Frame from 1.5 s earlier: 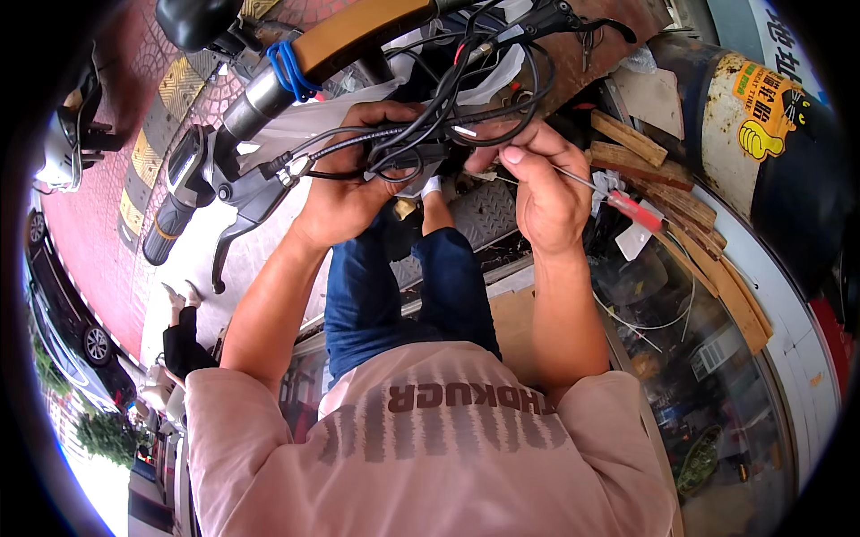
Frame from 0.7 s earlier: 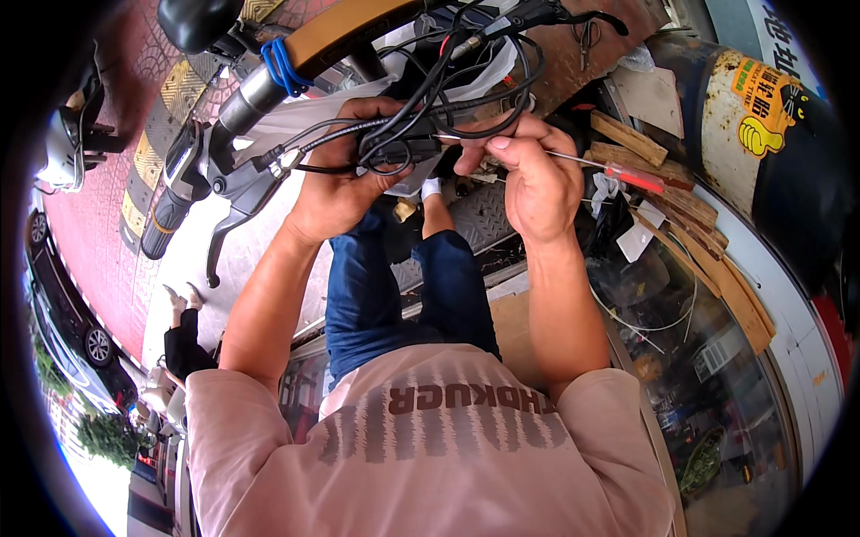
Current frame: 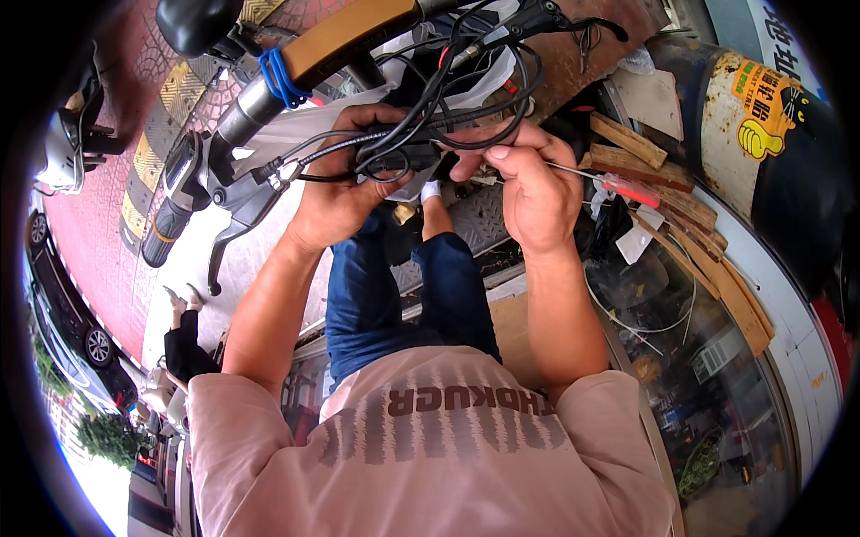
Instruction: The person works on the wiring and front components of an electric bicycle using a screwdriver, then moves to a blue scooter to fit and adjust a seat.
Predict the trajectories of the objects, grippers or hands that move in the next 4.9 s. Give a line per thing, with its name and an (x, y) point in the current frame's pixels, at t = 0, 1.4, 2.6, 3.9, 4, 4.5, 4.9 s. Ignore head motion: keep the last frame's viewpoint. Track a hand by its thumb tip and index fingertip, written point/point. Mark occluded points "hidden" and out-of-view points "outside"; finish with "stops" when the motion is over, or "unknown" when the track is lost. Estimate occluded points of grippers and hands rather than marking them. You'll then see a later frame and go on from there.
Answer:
long red-handled screwdriver: (562, 166) (485, 194) (471, 173) (561, 233) (546, 227) (501, 217) (499, 215)
small black wired plastic housing: (396, 150) (384, 153) (366, 135) (418, 112) (421, 109) (408, 114) (409, 113)
left hand: (412, 178)/(397, 115) (376, 161)/(368, 110) (372, 152)/(347, 107) (441, 133)/(420, 88) (438, 127)/(418, 85) (439, 132)/(417, 92) (437, 133)/(416, 93)
right hand: (505, 155)/(471, 142) (431, 178)/(455, 122) (420, 146)/(422, 125) (612, 257)/(641, 238) (586, 261)/(617, 234) (558, 244)/(564, 227) (550, 238)/(555, 218)

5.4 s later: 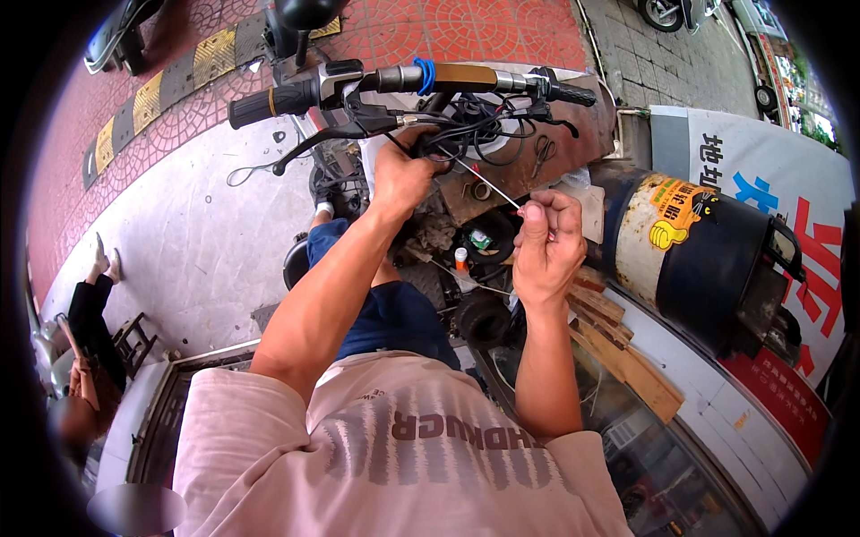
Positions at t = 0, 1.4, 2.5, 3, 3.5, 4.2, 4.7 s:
long red-handled screwdriver: (503, 195) (509, 192) (502, 187) (502, 190) (499, 189) (478, 187) (482, 182)
right hand: (526, 210)/(541, 205) (547, 208)/(544, 217) (525, 203)/(533, 216) (525, 201)/(534, 220) (521, 201)/(531, 218) (500, 223)/(497, 192) (506, 208)/(503, 193)

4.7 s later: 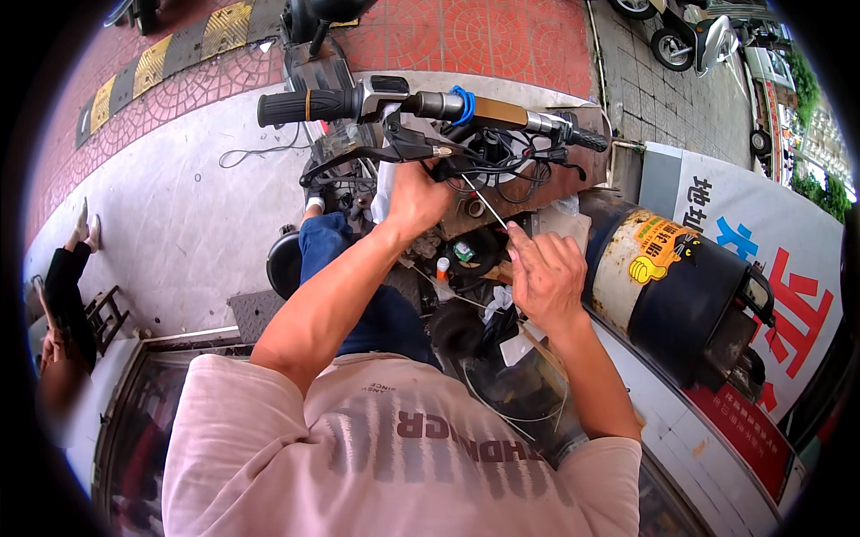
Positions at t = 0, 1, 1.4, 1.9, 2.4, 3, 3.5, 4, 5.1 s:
long red-handled screwdriver: (496, 217) (548, 227) (534, 233) (539, 217) (542, 213) (536, 220) (536, 215) stops
small black wired plastic housing: (445, 168) (454, 173) (448, 185) stops
left hand: (458, 183)/(461, 158) (460, 175)/(461, 157) (465, 179)/(462, 172) (463, 183)/(461, 179) (464, 178)/(462, 186) (463, 176)/(458, 185) stops
right hand: (515, 246)/(514, 230) (556, 248)/(547, 239) (556, 234)/(539, 232) (568, 211)/(550, 214) (577, 210)/(563, 212) (552, 218)/(575, 223) (559, 209)/(579, 227) (555, 210)/(577, 219) (552, 212)/(571, 222)

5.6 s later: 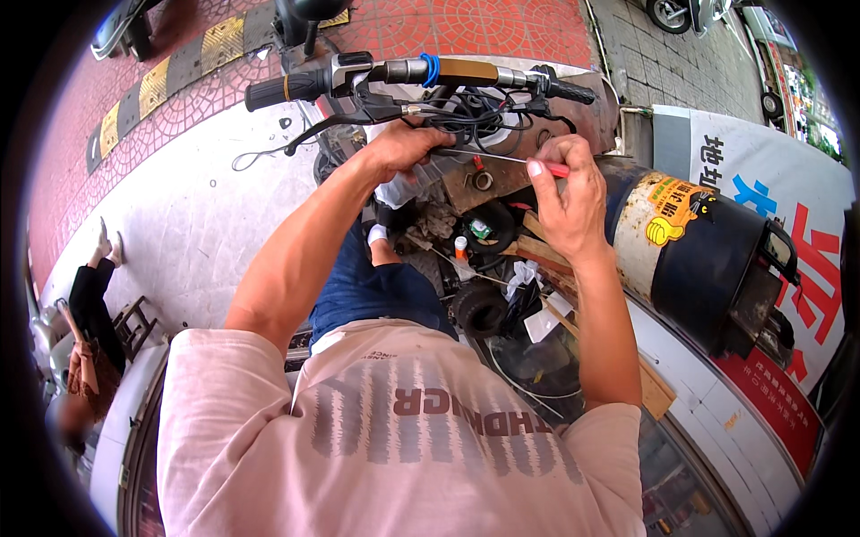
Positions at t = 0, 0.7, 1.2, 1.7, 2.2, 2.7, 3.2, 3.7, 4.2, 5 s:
long red-handled screwdriver: (511, 158) (503, 163) (503, 167) (499, 159) (542, 182) (532, 181) (531, 178) (530, 176) (526, 176) (518, 182)
left hand: (453, 139)/(444, 144) (452, 140)/(439, 143) (447, 139)/(436, 143) (444, 137)/(439, 141) (450, 133)/(456, 131) (448, 139)/(448, 139) (447, 141)/(452, 139) (447, 141)/(455, 140) (447, 139)/(454, 139) (443, 142)/(448, 140)
right hand: (530, 150)/(556, 171) (526, 161)/(553, 179) (529, 179)/(529, 162) (510, 165)/(507, 162) (575, 186)/(565, 187) (561, 187)/(553, 186) (551, 183)/(549, 182) (545, 177)/(560, 193) (542, 177)/(558, 191) (529, 178)/(551, 194)

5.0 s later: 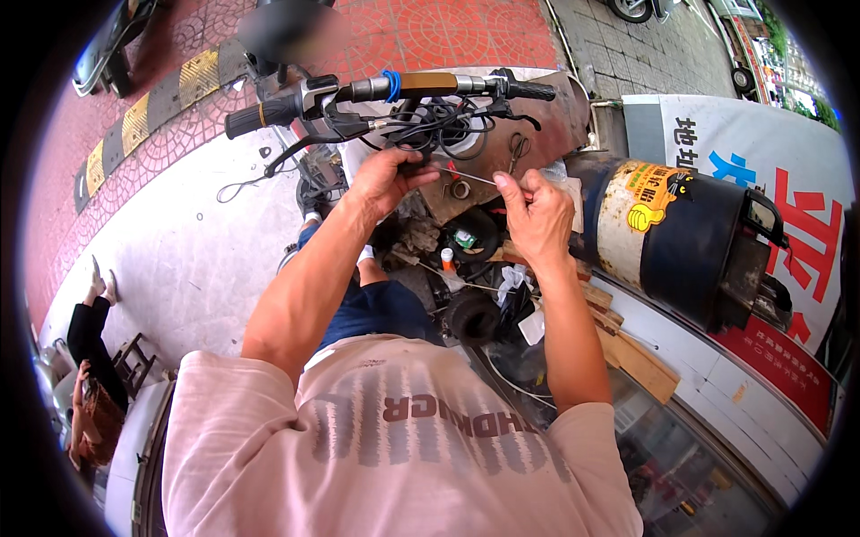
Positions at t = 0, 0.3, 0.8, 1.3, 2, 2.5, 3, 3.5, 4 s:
long red-handled screwdriver: (489, 183) (490, 184) (486, 183) (489, 189) (483, 190) (478, 190) (467, 200) (457, 193) (493, 202)
left hand: (416, 154)/(421, 151) (413, 155)/(420, 151) (416, 156)/(419, 153) (416, 156)/(418, 150) (411, 156)/(415, 151) (404, 154)/(411, 143) (400, 153)/(410, 142) (395, 155)/(409, 143) (381, 161)/(423, 137)
right hand: (499, 177)/(523, 191) (501, 179)/(523, 195) (501, 178)/(521, 194) (500, 190)/(521, 198) (497, 189)/(518, 207) (490, 201)/(502, 198) (478, 207)/(471, 199) (468, 206)/(461, 189) (505, 218)/(505, 212)

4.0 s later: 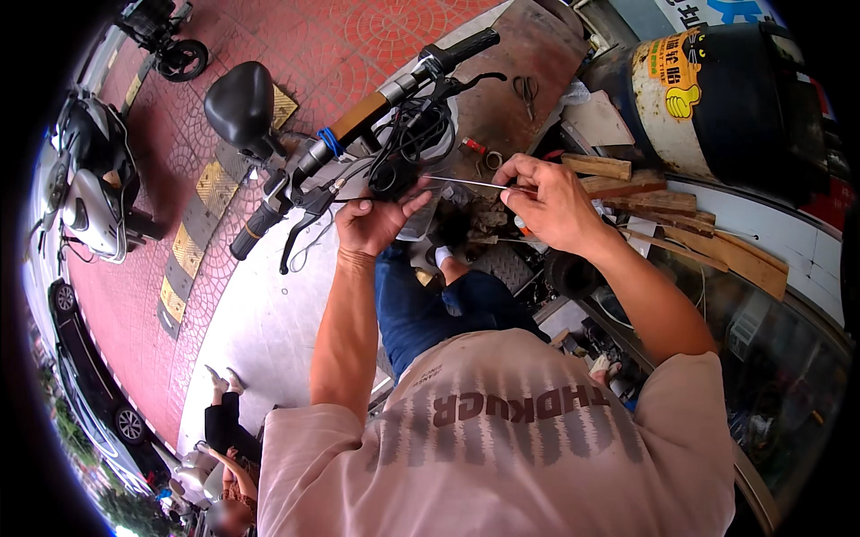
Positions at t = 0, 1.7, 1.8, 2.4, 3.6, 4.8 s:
long red-handled screwdriver: (492, 185) (469, 217) (468, 219) (467, 220) (470, 214) (468, 209)
left hand: (369, 205)/(399, 157) (384, 162)/(417, 169) (383, 162)/(417, 169) (386, 162)/(417, 167) (388, 155)/(409, 162) (383, 148)/(406, 167)
right hand: (511, 195)/(509, 188) (502, 233)/(500, 237) (502, 234)/(499, 239) (508, 226)/(495, 240) (491, 219)/(493, 224) (484, 221)/(495, 232)

